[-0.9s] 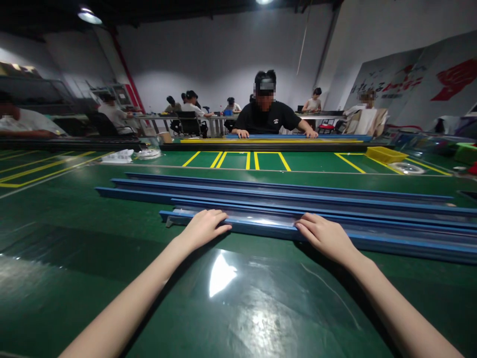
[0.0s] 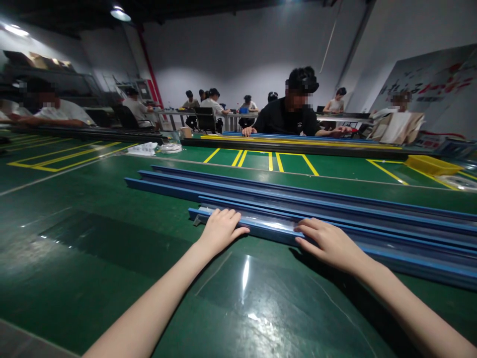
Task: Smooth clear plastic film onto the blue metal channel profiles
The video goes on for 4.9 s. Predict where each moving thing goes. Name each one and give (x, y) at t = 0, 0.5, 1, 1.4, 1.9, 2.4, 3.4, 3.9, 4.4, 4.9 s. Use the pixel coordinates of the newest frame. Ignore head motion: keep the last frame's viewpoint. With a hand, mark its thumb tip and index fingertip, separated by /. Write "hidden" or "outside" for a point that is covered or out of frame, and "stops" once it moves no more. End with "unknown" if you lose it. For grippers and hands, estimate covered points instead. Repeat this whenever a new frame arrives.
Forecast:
blue metal channel lined with film: (347, 245) (346, 244) (345, 244) (341, 243) (338, 246) (329, 247) (324, 245) (328, 247) (328, 247) (333, 249)
left hand: (249, 230)/(237, 224) (249, 230)/(239, 222) (248, 231)/(239, 218) (248, 233)/(238, 222) (248, 237)/(240, 225) (232, 227)/(226, 219) (208, 207)/(208, 216) (208, 207)/(208, 218) (206, 208)/(208, 218) (228, 217)/(224, 224)
right hand: (298, 239)/(295, 236) (269, 235)/(265, 227) (263, 234)/(264, 229) (264, 234)/(271, 237) (270, 240)/(271, 238) (250, 238)/(250, 233) (229, 232)/(227, 225) (230, 232)/(229, 227) (229, 231)/(236, 231) (235, 232)/(240, 232)

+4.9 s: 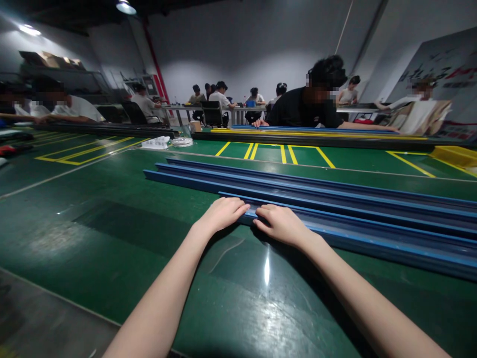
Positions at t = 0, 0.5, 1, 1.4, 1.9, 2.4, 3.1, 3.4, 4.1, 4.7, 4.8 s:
blue metal channel lined with film: (361, 239) (373, 239) (409, 245) (420, 251) (418, 251) (415, 247) (382, 240) (370, 238) (357, 237) (346, 229) (341, 226)
left hand: (248, 207)/(243, 214) (246, 205)/(240, 212) (263, 210)/(262, 206) (347, 218)/(336, 216) (379, 225)/(357, 224) (363, 223)/(344, 223) (269, 201)/(266, 201) (275, 207)/(266, 201) (342, 224)/(328, 213) (330, 215)/(320, 202) (325, 213)/(314, 201)
right hand: (256, 221)/(260, 222) (356, 229)/(351, 224) (389, 230)/(389, 232) (395, 230)/(386, 226) (408, 242)/(392, 225) (433, 236)/(414, 227) (430, 229)/(426, 236) (429, 227)/(422, 236) (415, 227)/(403, 232) (381, 221)/(377, 212) (377, 220)/(372, 211)

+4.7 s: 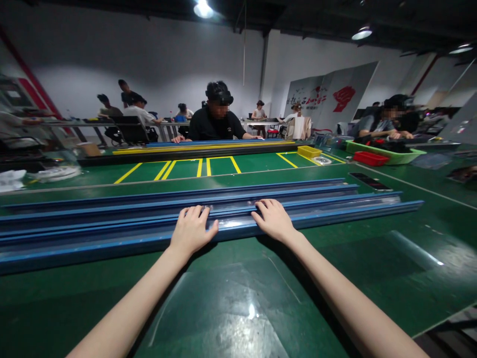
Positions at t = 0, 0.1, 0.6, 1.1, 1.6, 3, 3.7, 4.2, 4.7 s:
blue metal channel lined with film: (242, 225) (239, 224) (240, 219) (232, 213) (227, 208) (216, 208) stops
blue metal channel: (215, 210) (215, 210) (215, 210) (216, 198) (212, 195) (202, 196) stops
blue metal channel: (216, 198) (216, 198) (216, 198) (218, 188) (214, 183) (209, 184) (209, 179) (204, 160) (191, 198)
left hand: (215, 221)/(211, 210) (212, 220)/(207, 211) (209, 217)/(205, 209) (201, 212)/(201, 205) (194, 208)/(197, 202) (215, 188)/(210, 182) (219, 185)/(210, 184) (208, 172)/(197, 165) (205, 211)/(191, 194)
right hand: (253, 212)/(255, 205) (250, 212)/(252, 205) (249, 210)/(250, 202) (245, 206)/(245, 201) (237, 202)/(239, 197) (229, 188)/(232, 181) (225, 185)/(235, 184) (216, 169)/(229, 165) (219, 207)/(236, 196)

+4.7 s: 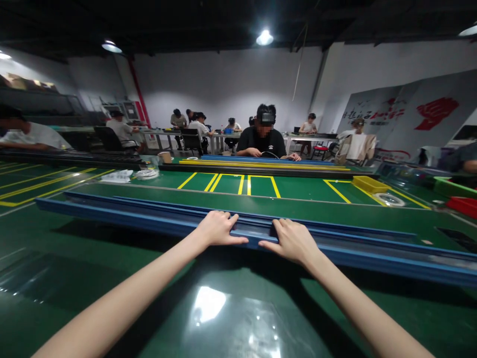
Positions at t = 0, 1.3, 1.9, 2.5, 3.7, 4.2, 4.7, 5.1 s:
blue metal channel: (242, 235) (225, 259) (201, 255) (184, 251) (193, 255) (190, 251) stops
left hand: (247, 240)/(236, 218) (224, 267)/(221, 242) (198, 260)/(202, 239) (280, 270)/(282, 258) (283, 266)/(281, 253) (284, 265)/(282, 252) (286, 270)/(287, 257) (295, 285)/(300, 269)
right hand: (261, 240)/(276, 230) (286, 269)/(287, 252) (349, 267)/(349, 273) (308, 258)/(310, 265) (298, 257)/(299, 263) (302, 262)/(303, 259) (344, 263)/(346, 272) (343, 261)/(345, 274)

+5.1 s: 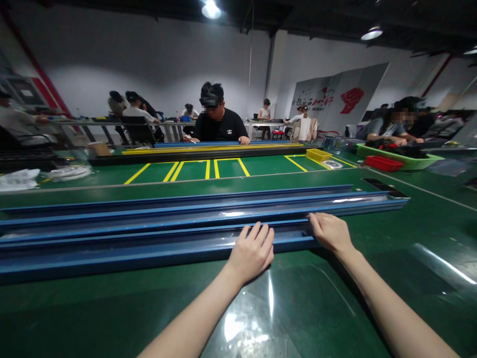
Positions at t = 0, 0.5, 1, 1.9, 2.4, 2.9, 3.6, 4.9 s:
blue metal channel: (149, 251) (144, 252) (139, 253) (138, 253) (133, 253) (134, 254) (125, 252) (120, 254)
clear plastic film sheet: (343, 286) (343, 286) (343, 286) (343, 286) (343, 286) (343, 286) (343, 286) (360, 286)
left hand: (273, 248)/(276, 232) (273, 248)/(268, 228) (273, 248)/(268, 228) (273, 248)/(268, 228) (267, 240)/(267, 226) stops
right hand: (309, 216)/(311, 227) (280, 221)/(283, 230) (290, 218)/(293, 229) (289, 218)/(293, 228) (290, 221)/(290, 225) (293, 225)/(289, 224) (291, 217)/(290, 221) (276, 282)/(277, 270)

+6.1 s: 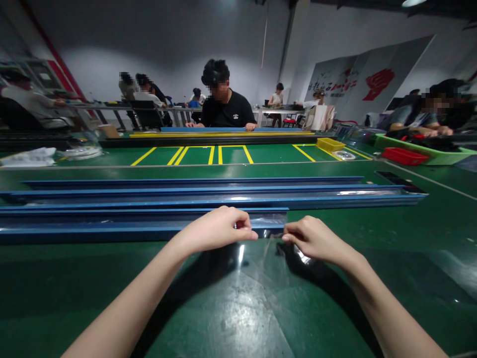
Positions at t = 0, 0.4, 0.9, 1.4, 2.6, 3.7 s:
clear plastic film sheet: (358, 268) (355, 274) (357, 278) (359, 281) (352, 276) (320, 263)
left hand: (259, 236)/(247, 240) (252, 258)/(247, 253) (253, 269)/(249, 265) (258, 259)/(252, 260) (257, 254)/(251, 254) (205, 249)/(206, 244)
right hand: (284, 236)/(293, 245) (283, 252)/(291, 256) (296, 273)/(293, 263) (297, 261)/(297, 263) (309, 254)/(325, 260) (319, 205)/(340, 218)

